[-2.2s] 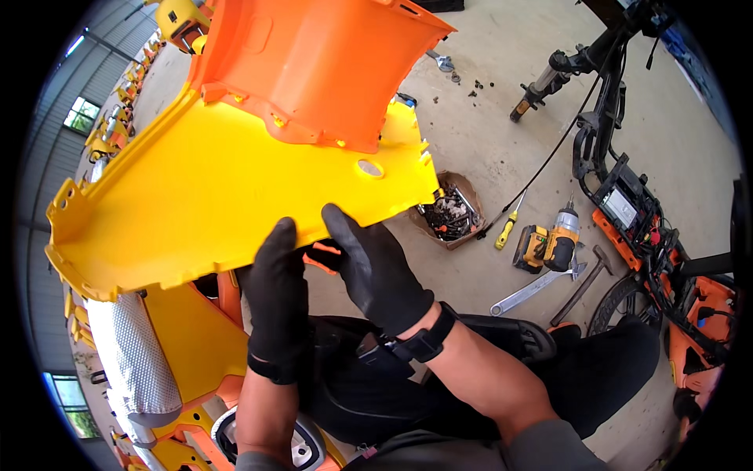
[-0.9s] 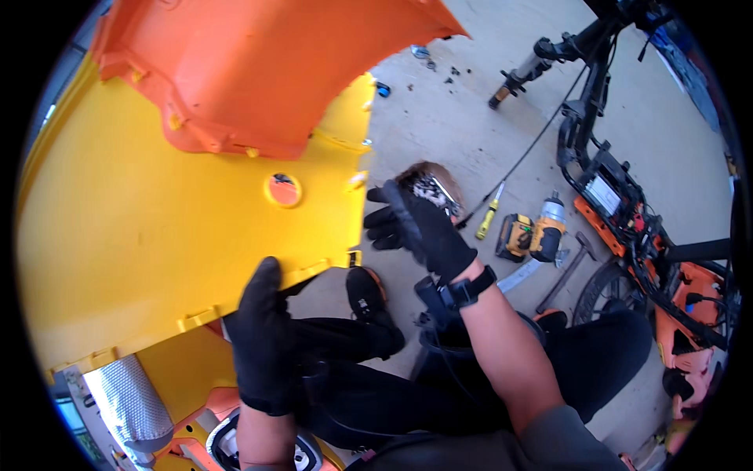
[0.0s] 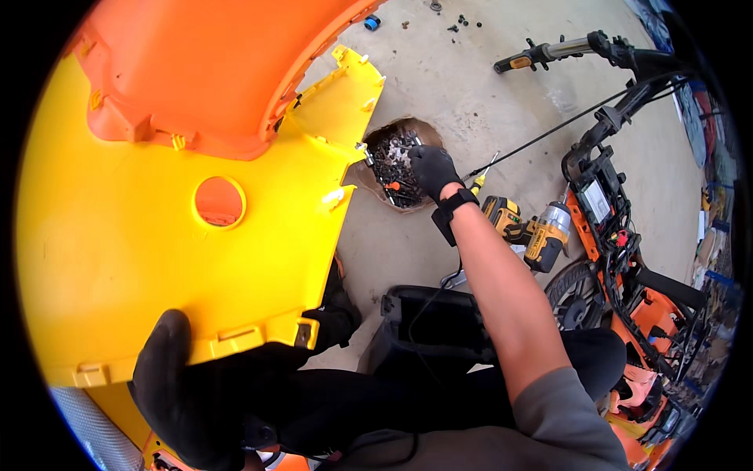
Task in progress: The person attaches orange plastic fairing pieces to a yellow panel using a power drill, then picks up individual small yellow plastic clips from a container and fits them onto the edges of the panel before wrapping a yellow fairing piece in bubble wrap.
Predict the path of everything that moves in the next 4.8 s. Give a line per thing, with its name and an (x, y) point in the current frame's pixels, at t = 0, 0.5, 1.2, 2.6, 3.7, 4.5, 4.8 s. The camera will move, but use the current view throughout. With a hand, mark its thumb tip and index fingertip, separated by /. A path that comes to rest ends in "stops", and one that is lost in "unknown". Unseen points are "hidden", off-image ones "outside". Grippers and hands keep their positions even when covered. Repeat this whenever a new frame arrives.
yellow fairing panel with attached orange piece: (159, 183) (184, 179) (187, 175) (168, 171) (162, 214) (199, 204) (202, 196)
small dark screw: hidden hidden hidden (407, 207) (385, 184) (408, 180) (407, 179)
left hand: (190, 353)/(170, 320) (191, 346)/(176, 316) (207, 350)/(189, 320) (423, 337)/(418, 322) (394, 376)/(393, 349) (425, 368)/(421, 349) (419, 363)/(418, 346)
right hand: (411, 155)/(410, 157) (398, 160)/(402, 161) (413, 159)/(416, 160) (431, 188)/(417, 158) (404, 196)/(401, 171) (414, 199)/(433, 161) (414, 195)/(428, 167)

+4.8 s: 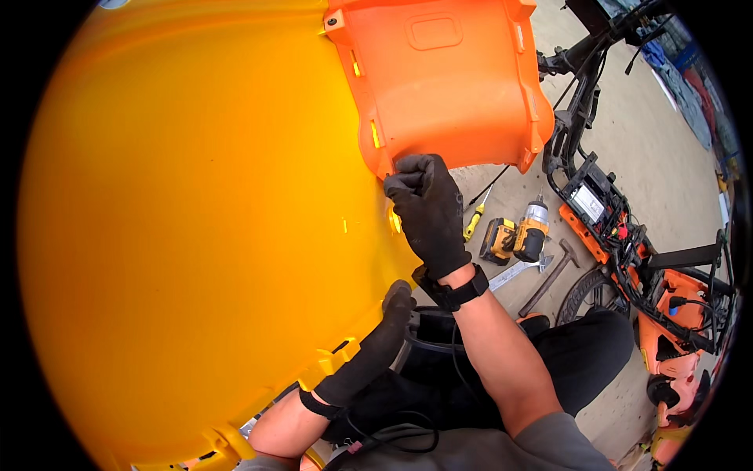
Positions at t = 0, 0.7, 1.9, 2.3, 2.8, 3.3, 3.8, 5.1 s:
yellow fairing panel with attached orange piece: (280, 177) (282, 173) (301, 164) (291, 161) (281, 159) (275, 161) (273, 171) (280, 174)
yellow and black cordless drill: (520, 238) (520, 238) (520, 238) (519, 236) (524, 254) (449, 290) (428, 263) (427, 255)
left hand: (403, 292)/(407, 290) (402, 297)/(404, 294) (384, 269)/(382, 263) (387, 273)/(396, 285) (394, 273)/(396, 270) (381, 273)/(383, 270) (384, 281)/(392, 270) (394, 295)/(411, 278)
right hand: (392, 185)/(399, 170) (391, 178)/(396, 183) (473, 284)/(487, 279) (501, 234)/(513, 229) (505, 247)/(510, 239) (421, 301)/(432, 251) (412, 277)/(420, 232) (410, 279)/(419, 232)

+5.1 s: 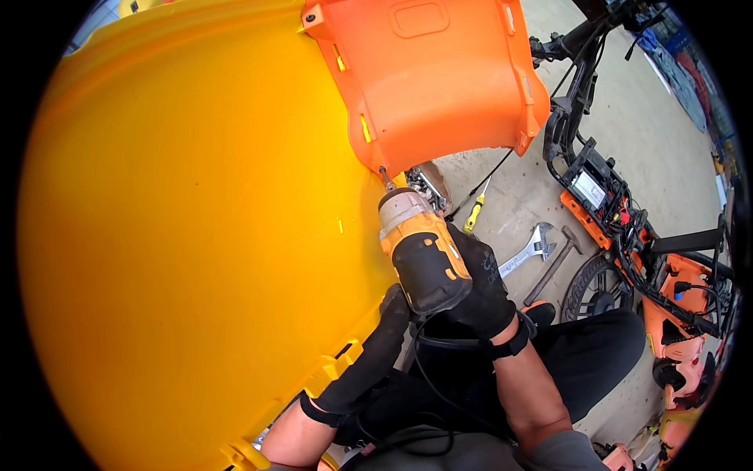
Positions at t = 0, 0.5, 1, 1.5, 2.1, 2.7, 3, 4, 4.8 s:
yellow and black cordless drill: (439, 259) (437, 256) (442, 262) (474, 242) (471, 239) stops
left hand: (402, 298)/(418, 278) (399, 293)/(415, 280) (397, 290)/(415, 276) (402, 304)/(403, 288) (404, 313)/(407, 291) (406, 299)/(412, 287) (402, 303)/(405, 282) (399, 304)/(405, 281) (399, 289)/(413, 271)
right hand: (417, 280)/(424, 229) (416, 279)/(423, 231) (429, 285)/(432, 228) (474, 238)/(458, 205) (477, 229)/(456, 201) (474, 231)/(454, 201) (472, 232)/(454, 204) (471, 233)/(456, 202) (475, 233)/(462, 208)

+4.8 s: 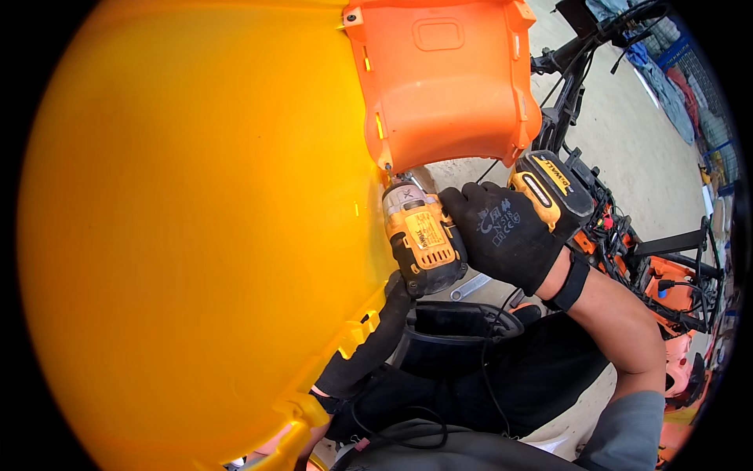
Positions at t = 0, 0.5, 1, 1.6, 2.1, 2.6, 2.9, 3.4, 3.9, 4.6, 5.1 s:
yellow fairing panel with attached orange piece: (286, 177) (289, 173) hidden hidden (288, 170) (259, 156) (234, 172) (263, 165) (278, 150) (309, 155) (310, 152)
yellow and black cordless drill: (462, 227) (463, 223) (462, 222) (461, 226) (459, 222) (492, 239) (537, 195) (508, 198) (513, 218) (503, 227) (518, 227)
small dark screw: (388, 166) (390, 164) hidden hidden (389, 161) (366, 153) (353, 163) (325, 146) (322, 127) hidden hidden
right hand: (468, 224)/(456, 202) (466, 222)/(454, 197) (466, 221)/(455, 198) (466, 225)/(453, 200) (462, 223)/(450, 196) (491, 255)/(483, 208) (518, 206)/(520, 173) (495, 193)/(504, 183) (500, 211)/(511, 213) (482, 239)/(496, 243) (463, 216)/(458, 225)

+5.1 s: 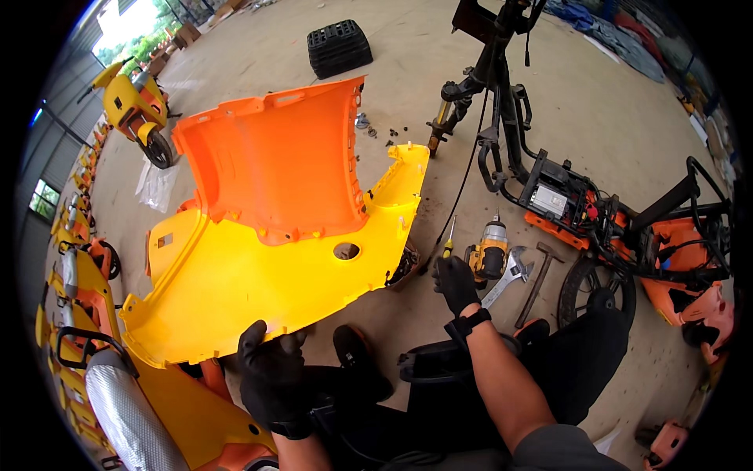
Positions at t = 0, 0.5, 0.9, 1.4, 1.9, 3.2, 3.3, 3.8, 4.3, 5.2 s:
yellow fairing panel with attached orange piece: (265, 257) (250, 249) (246, 243) (244, 237) (247, 235) (181, 238) (180, 248) (201, 277) (205, 230) (277, 205)
small dark screw: hidden (287, 228) (291, 220) (302, 216) hidden hidden hidden hidden hidden hidden
left hand: (283, 335)/(272, 326) (299, 338)/(278, 328) (294, 345)/(287, 330) (302, 338)/(296, 322) (271, 351)/(262, 333) (177, 321)/(182, 310) (184, 324)/(189, 312) (211, 330)/(216, 320) (202, 288)/(208, 281) (297, 267)/(283, 259)
right hand: (436, 261)/(436, 270) (409, 238)/(388, 239) (395, 251)/(383, 241) (389, 282)/(389, 247) (403, 253)/(394, 235) (410, 234)/(391, 231) (408, 239)/(390, 235) (407, 244)/(394, 240) (404, 253)/(394, 257) (420, 247)/(409, 252)

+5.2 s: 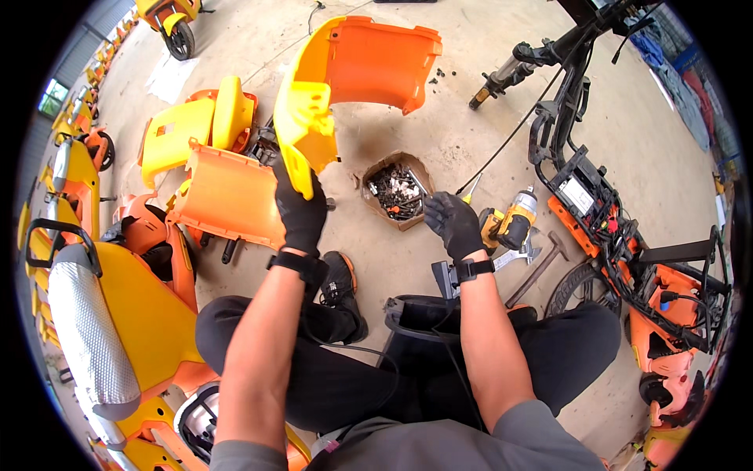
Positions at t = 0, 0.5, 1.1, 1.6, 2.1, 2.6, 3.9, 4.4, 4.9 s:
yellow fairing panel with attached orange piece: (306, 100) (334, 126) (307, 135) (295, 140) (304, 151) (304, 149) (306, 151) (308, 146) (305, 144)
left hand: (308, 174)/(296, 161) (337, 224)/(334, 211) (328, 189)/(331, 174) (305, 190)/(305, 183) (310, 199)/(294, 205) (312, 185)/(288, 203) (306, 190)/(283, 210) (304, 196)/(300, 197) (308, 192)/(296, 191)
right hand: (446, 190)/(432, 192) (340, 208)/(360, 158) (326, 239)/(335, 180) (439, 183)/(437, 182) (414, 199)/(417, 196) (391, 217)/(396, 200) (384, 236)/(398, 231) (403, 187)/(407, 183) (409, 183)/(411, 181)

